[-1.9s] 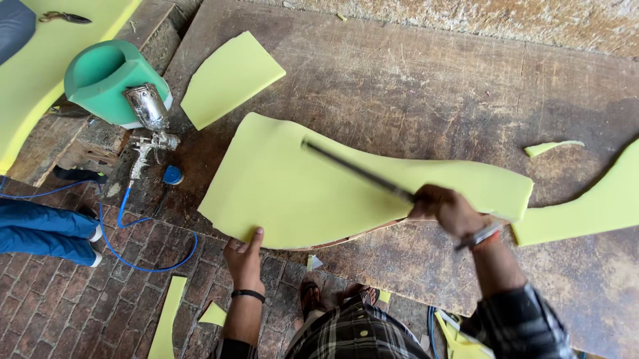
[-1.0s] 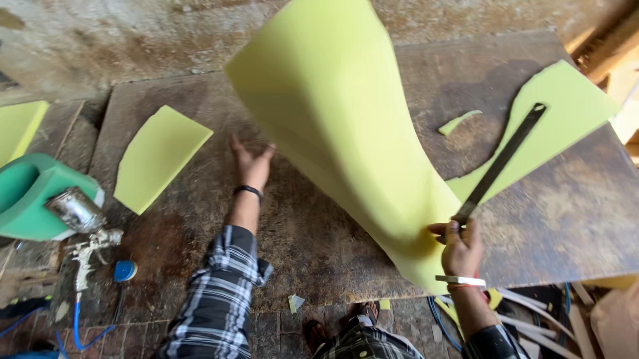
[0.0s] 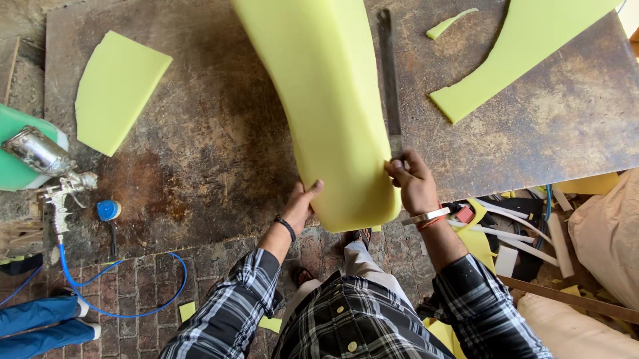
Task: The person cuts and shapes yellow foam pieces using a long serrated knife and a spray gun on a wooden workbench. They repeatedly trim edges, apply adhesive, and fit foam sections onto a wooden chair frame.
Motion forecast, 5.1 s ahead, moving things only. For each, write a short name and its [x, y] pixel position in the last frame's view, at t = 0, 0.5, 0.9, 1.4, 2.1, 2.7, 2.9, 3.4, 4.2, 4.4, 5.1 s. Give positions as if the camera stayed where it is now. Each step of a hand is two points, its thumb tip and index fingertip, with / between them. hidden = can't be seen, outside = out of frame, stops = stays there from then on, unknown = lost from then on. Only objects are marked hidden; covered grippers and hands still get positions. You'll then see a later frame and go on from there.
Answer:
foam-covered wooden chair frame: [324, 95] [230, 138] [213, 153] [200, 114] [192, 115] [206, 152] stops
long serrated metal knife: [390, 85] [177, 167] [173, 171] [203, 142] [163, 148] [175, 171] stops
metal spray gun: [55, 175] [55, 175] [55, 175] [55, 175] [70, 159] [103, 152] [134, 156] [228, 252] [242, 266] [239, 269] [234, 276]
blue air hose: [130, 315] [130, 315] [130, 315] [130, 315] [130, 315] [130, 315] [130, 315] [130, 315] outside outside outside
left hand: [319, 182]/[312, 177] [186, 236]/[217, 224] [158, 253]/[175, 226] [162, 248]/[142, 223] [40, 214]/[19, 208] [60, 215]/[49, 215] [73, 253]/[71, 251] outside outside outside outside
right hand: [394, 162]/[391, 163] [215, 231]/[207, 230] [199, 218]/[192, 216] [206, 208]/[205, 213] [167, 195]/[176, 187] [106, 284]/[103, 278] [70, 301]/[97, 273] [104, 349]/[134, 328] outside/[153, 354] outside/[153, 355] outside/[158, 353]

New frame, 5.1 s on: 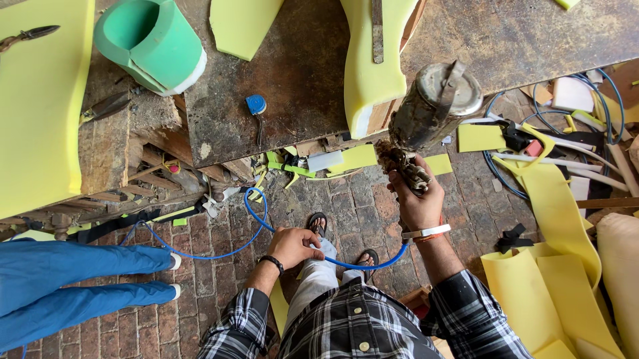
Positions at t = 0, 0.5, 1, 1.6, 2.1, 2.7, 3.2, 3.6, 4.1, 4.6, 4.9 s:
metal spray gun: [421, 128] [464, 112] [503, 112] [417, 144] [444, 147] [499, 139] [473, 145] [492, 149] [484, 153] [458, 132] [425, 85]
blue air hose: [268, 227] [269, 220] [276, 213] [269, 223] [275, 220] [278, 217] [281, 219] [277, 217] [275, 216] [278, 206] [279, 240]
left hand: [323, 259]/[317, 247] [328, 250]/[321, 239] [337, 246]/[328, 234] [330, 259]/[324, 245] [337, 259]/[330, 244] [343, 254]/[336, 241] [346, 258]/[339, 244] [343, 254]/[335, 240] [346, 252]/[338, 239] [341, 253]/[333, 237] [314, 229]/[309, 218]
right hand: [395, 172]/[407, 154] [418, 161]/[428, 146] [439, 162]/[451, 146] [390, 188]/[404, 171] [410, 186]/[424, 172] [440, 180]/[447, 170] [430, 188]/[444, 170] [430, 193]/[437, 182] [426, 198]/[432, 187] [423, 184]/[436, 162] [398, 154]/[410, 131]

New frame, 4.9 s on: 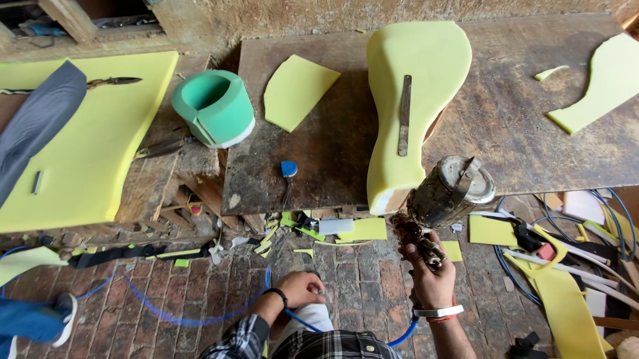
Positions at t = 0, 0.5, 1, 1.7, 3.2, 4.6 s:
metal spray gun: [439, 204] [382, 147] [310, 84] [302, 88] [334, 75] [327, 82]
blue air hose: [280, 304] [216, 136] stops
small yellow foam scrap: hidden hidden hidden [291, 131] [308, 80] [287, 96]
left hand: [322, 302]/[319, 290] [277, 148]/[279, 150] [281, 115]/[264, 113] [293, 126]/[292, 127] [299, 87]/[305, 80] [281, 90]/[279, 92]
right hand: [411, 248]/[423, 229] [358, 180]/[376, 170] [302, 108]/[312, 100] [295, 104]/[304, 103] [311, 109]/[321, 98] [309, 113]/[320, 106]

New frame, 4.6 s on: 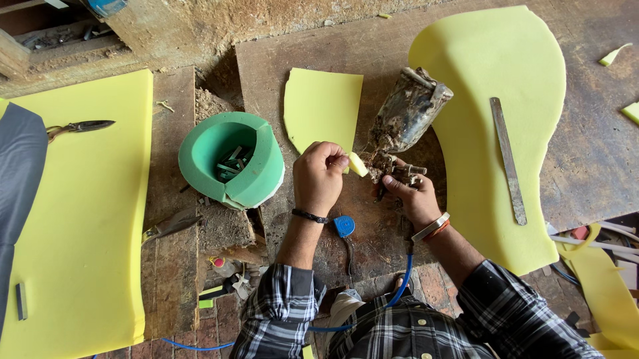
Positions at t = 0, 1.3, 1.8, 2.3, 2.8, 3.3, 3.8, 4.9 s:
metal spray gun: [402, 130] [393, 134] [386, 132] [378, 135] [370, 138] [317, 160] [294, 175] [303, 189]
small yellow foam scrap: [356, 164] [365, 151] [363, 160] [344, 158] [348, 164] hidden hidden hidden
left hand: [345, 155]/[342, 158] [366, 160]/[358, 147] [364, 158]/[355, 147] [352, 157]/[345, 148] [343, 157]/[336, 153] [269, 222]/[260, 209] [278, 269]/[269, 256] [320, 217]/[334, 212]
right hand: [386, 179]/[390, 159] [379, 188]/[378, 167] [372, 197]/[370, 172] [362, 199]/[360, 176] [360, 200]/[356, 176] [312, 198]/[324, 179] [290, 213]/[312, 191] [393, 225]/[400, 207]

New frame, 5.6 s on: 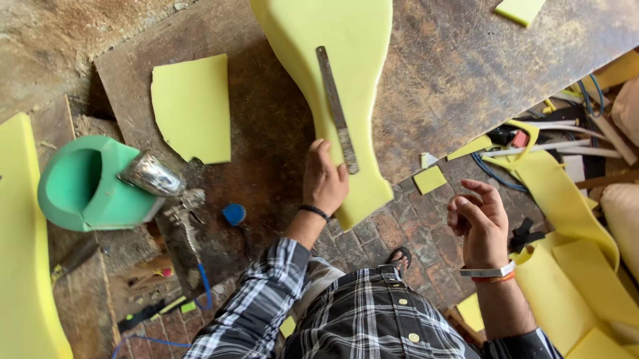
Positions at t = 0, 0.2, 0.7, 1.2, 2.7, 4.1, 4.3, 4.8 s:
foam-covered wooden chair frame: [334, 85] [332, 85] [321, 69] [304, 48] [327, 107] stops
long curved yellow foam piece: [521, 10] [521, 10] [521, 10] [521, 10] [461, 236] [363, 211] [355, 204] [350, 207]
left hand: [341, 162]/[326, 138] [336, 189]/[317, 153] [361, 66]/[346, 59] [393, 88]/[365, 74] [366, 342]/[348, 327] [337, 231]/[327, 229] [335, 223]/[328, 223] [330, 225]/[309, 231]
right hand: [463, 200]/[467, 184] [504, 201]/[507, 188] [537, 108]/[531, 100] [546, 41]/[548, 32] [511, 225]/[453, 197] [385, 196]/[377, 181] [383, 188]/[379, 174] [374, 188]/[375, 174]

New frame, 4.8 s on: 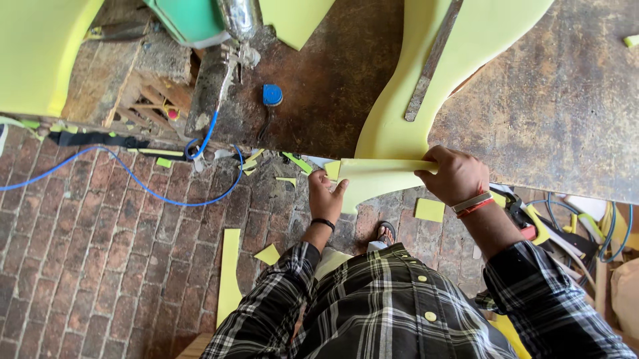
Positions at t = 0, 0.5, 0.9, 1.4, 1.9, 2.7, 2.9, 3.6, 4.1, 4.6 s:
long serrated metal knife: [434, 58] [434, 58] [434, 58] [434, 58] [434, 67] [351, 189] [354, 190] [393, 193] [400, 197] [497, 222]
long curved yellow foam piece: [379, 177] [414, 173] [402, 178] [395, 181] [382, 174] [394, 161] [398, 162] [391, 172] stops
left hand: [347, 181]/[325, 173] [399, 172]/[394, 178] [369, 199]/[375, 190] [370, 206]/[370, 188] [351, 216]/[346, 202] [357, 208]/[341, 185] [363, 188]/[345, 175] [354, 199]/[348, 195] [345, 204]/[339, 198] [281, 202]/[262, 186]
right hand: [416, 172]/[427, 161] [393, 211]/[397, 201] [383, 215]/[380, 203] [384, 208]/[379, 206] [418, 108]/[420, 109] [386, 200]/[388, 206] [383, 199]/[385, 206] [426, 189]/[426, 196] [465, 205]/[464, 214] [515, 257]/[513, 262]

